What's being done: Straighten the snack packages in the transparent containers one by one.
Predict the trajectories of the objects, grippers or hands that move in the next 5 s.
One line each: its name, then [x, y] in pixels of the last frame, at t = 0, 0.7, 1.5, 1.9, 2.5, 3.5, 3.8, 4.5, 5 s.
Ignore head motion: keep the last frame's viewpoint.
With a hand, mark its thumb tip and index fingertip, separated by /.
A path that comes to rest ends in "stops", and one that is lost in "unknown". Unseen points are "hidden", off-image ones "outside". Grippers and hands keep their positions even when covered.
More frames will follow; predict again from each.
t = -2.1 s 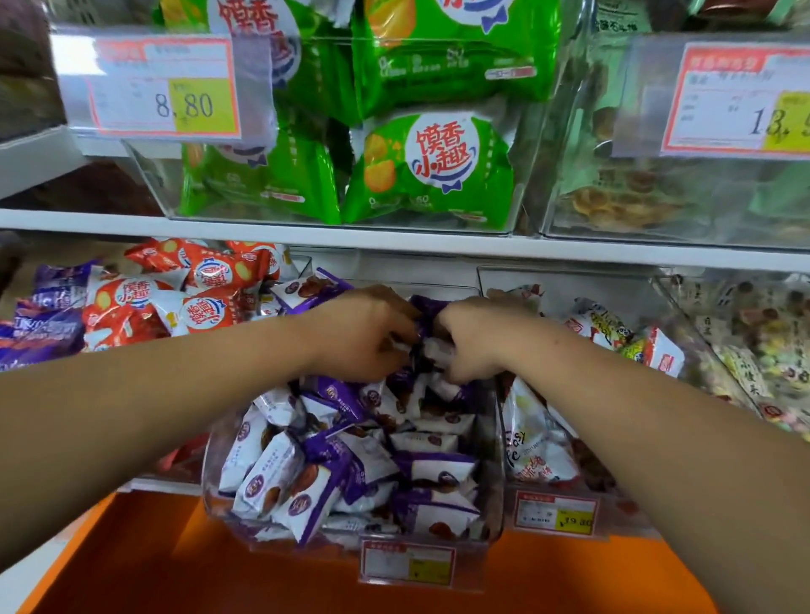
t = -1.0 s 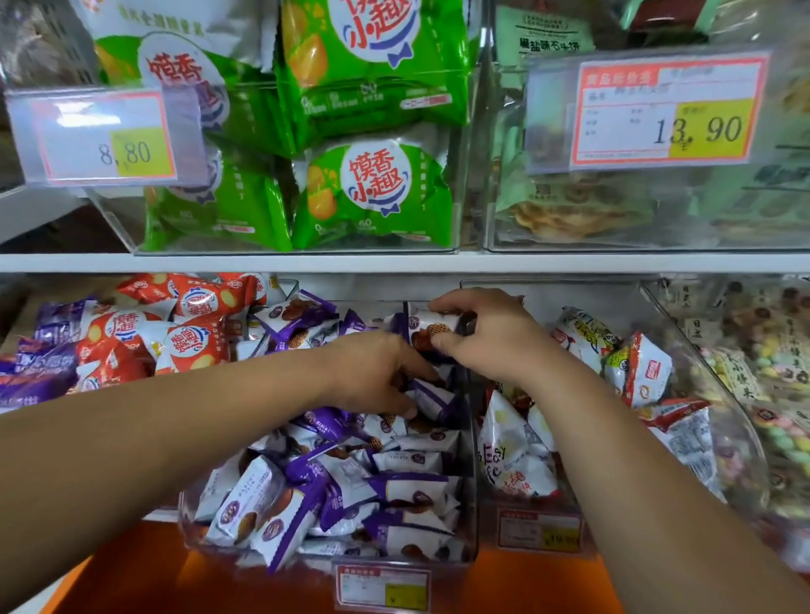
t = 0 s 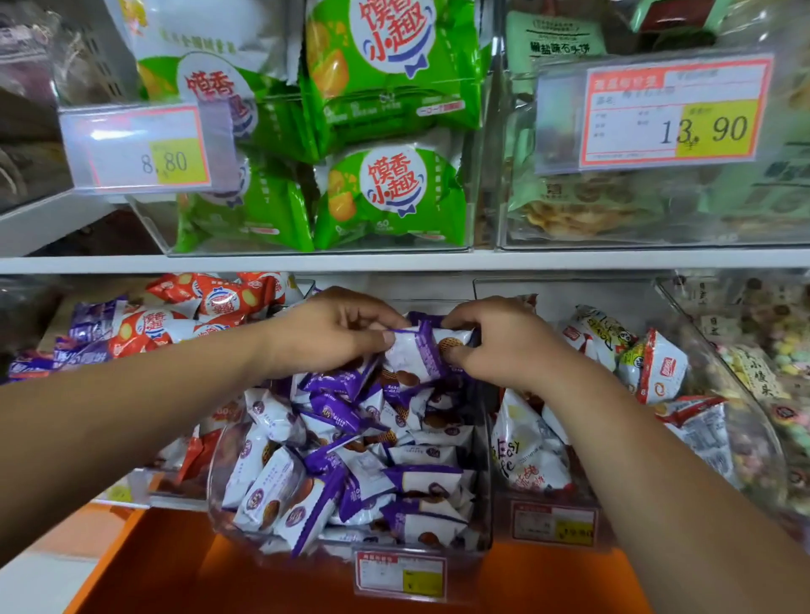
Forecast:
purple and white snack packet: [452, 342] [437, 330] stops
purple and white snack packet: [411, 354] [389, 351] [372, 333] stops
purple and white snack packet: hidden hidden hidden hidden hidden hidden hidden [449, 406] [439, 388]
left hand: [390, 336]/[407, 332] [346, 382]/[380, 374] [405, 445]/[412, 403] [422, 393]/[429, 401] [433, 420]/[440, 419] [427, 403]/[437, 393] [435, 412]/[444, 403] [438, 412]/[448, 397] [434, 387]/[450, 372]
right hand: [443, 348]/[438, 322] [377, 424]/[418, 443] [447, 394]/[436, 394] [453, 342]/[439, 336] [459, 338]/[465, 349] [450, 400]/[450, 381] [462, 348]/[457, 354] [450, 355]/[451, 353] [454, 360]/[459, 369]

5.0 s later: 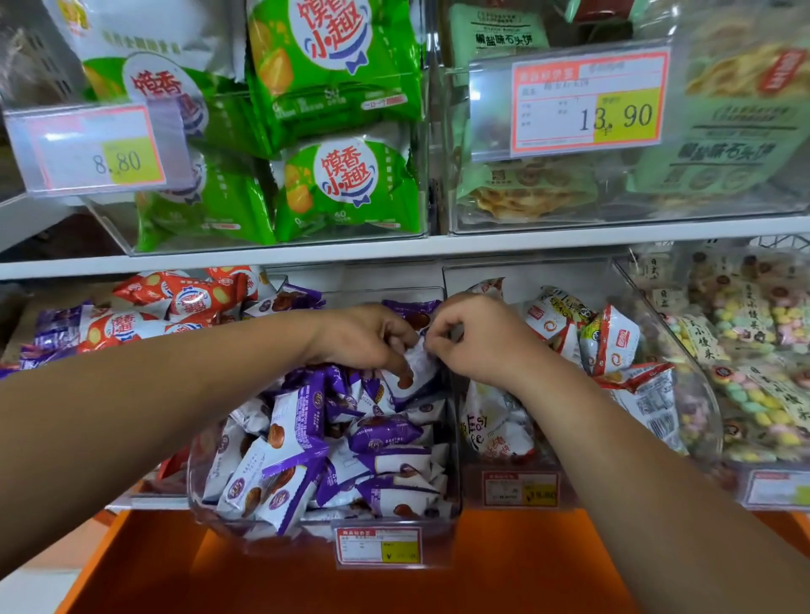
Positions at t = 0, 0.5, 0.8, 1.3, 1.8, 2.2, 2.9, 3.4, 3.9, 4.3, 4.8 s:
purple and white snack packet: [413, 371] [416, 337] [419, 333] [413, 344] hidden hidden hidden hidden hidden hidden hidden
purple and white snack packet: hidden hidden hidden hidden hidden hidden [420, 359] [422, 360] [404, 338] [408, 342] [413, 363]
left hand: [408, 370]/[423, 355] [392, 320]/[390, 350] [382, 353]/[408, 334] [407, 354]/[397, 347] [420, 398]/[410, 386] [410, 405]/[425, 391] [407, 356]/[415, 338] [415, 371]/[428, 345] [398, 336]/[401, 316] [379, 332]/[398, 319] [406, 360]/[406, 357]
right hand: [425, 343]/[429, 351] [415, 357]/[419, 342] [425, 337]/[430, 319] [425, 329]/[424, 300] [437, 323]/[420, 320] [435, 330]/[419, 327] [422, 319]/[421, 315] [439, 313]/[426, 313] [411, 341]/[407, 304] [418, 342]/[418, 315] [419, 356]/[426, 347]

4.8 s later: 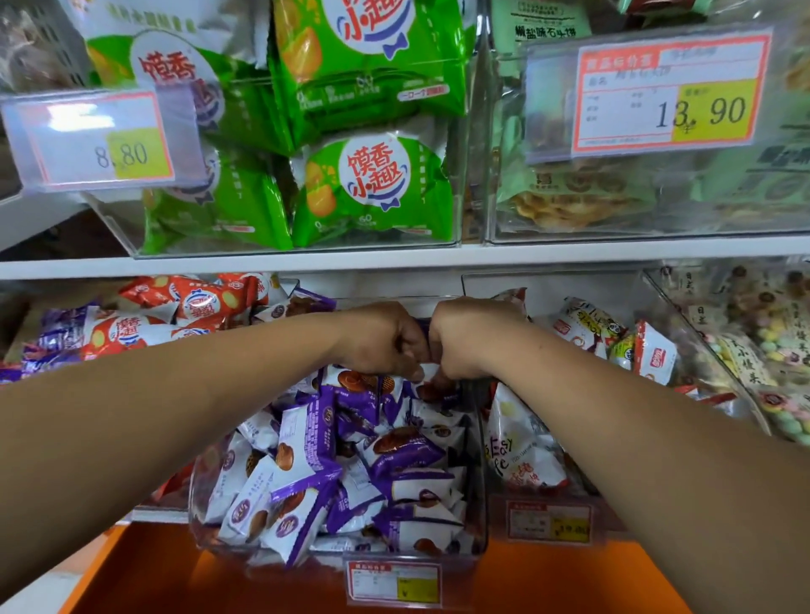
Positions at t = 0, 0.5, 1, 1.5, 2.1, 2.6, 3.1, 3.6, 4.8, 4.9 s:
left hand: [422, 374]/[423, 370] [395, 383]/[406, 368] [399, 391]/[436, 400] [387, 393]/[417, 413] [410, 387]/[422, 391] [390, 328]/[411, 334] [424, 364]/[429, 330] [427, 340]/[440, 303] [398, 354]/[413, 356] [398, 342]/[411, 343]
right hand: [437, 370]/[445, 360] [450, 356]/[438, 354] [447, 350]/[431, 356] [443, 358]/[419, 364] [442, 400]/[437, 387] [455, 318]/[425, 309] [457, 313]/[443, 304] [484, 313]/[461, 305] [428, 436]/[413, 404] [422, 444]/[411, 415]

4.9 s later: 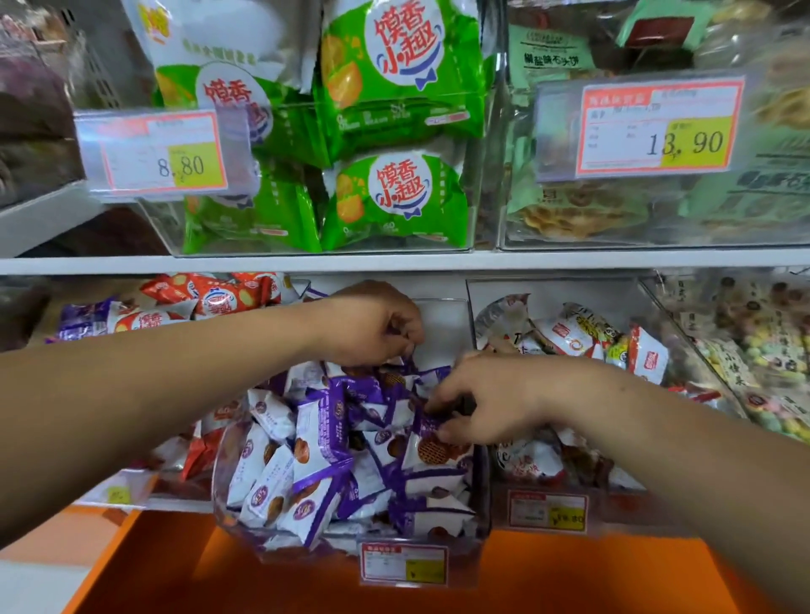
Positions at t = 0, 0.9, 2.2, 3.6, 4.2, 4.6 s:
purple and white snack packet: [435, 448] [442, 422] stops
purple and white snack packet: hidden [441, 378] [439, 350] [438, 340] [442, 363] [441, 378]
left hand: [407, 341]/[419, 342] [430, 373]/[447, 366] [424, 342]/[443, 336] [428, 330]/[435, 319] [430, 350]/[437, 355] [438, 362]/[450, 373]
right hand: [430, 436]/[418, 409] [457, 322]/[453, 298] [458, 324]/[448, 309] [446, 321]/[451, 302] [478, 324]/[453, 312] [484, 331]/[453, 315]

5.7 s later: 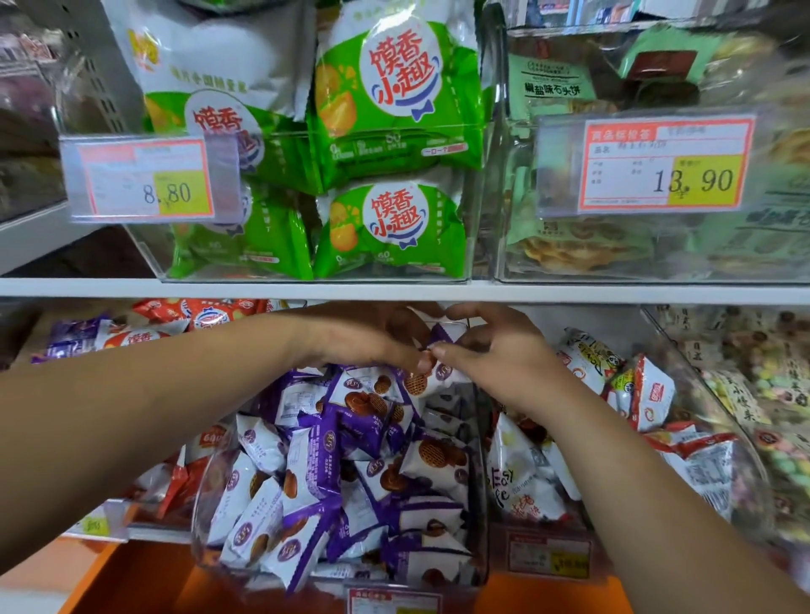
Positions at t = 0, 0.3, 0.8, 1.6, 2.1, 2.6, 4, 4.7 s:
purple and white snack packet: [437, 461] [437, 461] [437, 461] [437, 461] [437, 461] [433, 439] [418, 372] [427, 369]
purple and white snack packet: [434, 367] [429, 347] [430, 355] [440, 389] [439, 385] hidden hidden hidden
left hand: [437, 365]/[431, 352] [412, 355]/[420, 359] [421, 341]/[433, 330] [421, 376]/[436, 383] [424, 361]/[446, 368] [430, 436]/[444, 409] [415, 366]/[413, 349] [372, 367]/[367, 364]
right hand: [434, 343]/[446, 315] [433, 364]/[441, 339] [448, 345]/[448, 322] [482, 352]/[447, 330] [459, 354]/[445, 336] [436, 379]/[438, 366] [430, 365]/[433, 344] [446, 353]/[441, 347]

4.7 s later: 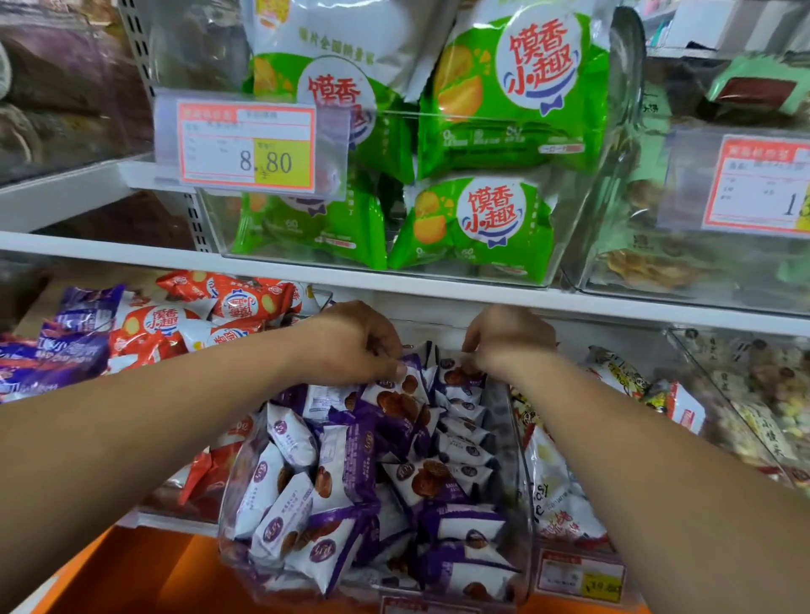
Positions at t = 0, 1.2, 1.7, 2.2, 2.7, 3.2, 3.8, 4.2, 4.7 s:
purple and white snack packet: [344, 470] [344, 470] [344, 470] [344, 470] [344, 470] [344, 470] [344, 470] [344, 470] [384, 407]
purple and white snack packet: [396, 399] [463, 379] [475, 396] [464, 409] [464, 409] [464, 409] [464, 409] hidden hidden
purple and white snack packet: hidden hidden hidden [407, 384] [454, 354] [424, 372] [433, 372] [452, 388] [454, 404]
left hand: [407, 368]/[399, 363] [446, 364]/[445, 354] [457, 377]/[455, 371] [400, 389]/[388, 370] [410, 336]/[406, 321] [435, 364]/[418, 334] [433, 354]/[422, 361] [384, 404]/[392, 400] [401, 381]/[381, 370]
right hand: [474, 360]/[469, 354] [477, 359]/[477, 344] [490, 360]/[487, 355] [464, 363]/[460, 364] [458, 358]/[470, 357] [464, 377]/[447, 372] [444, 364]/[458, 341] [475, 386]/[451, 365] [462, 411]/[455, 383]

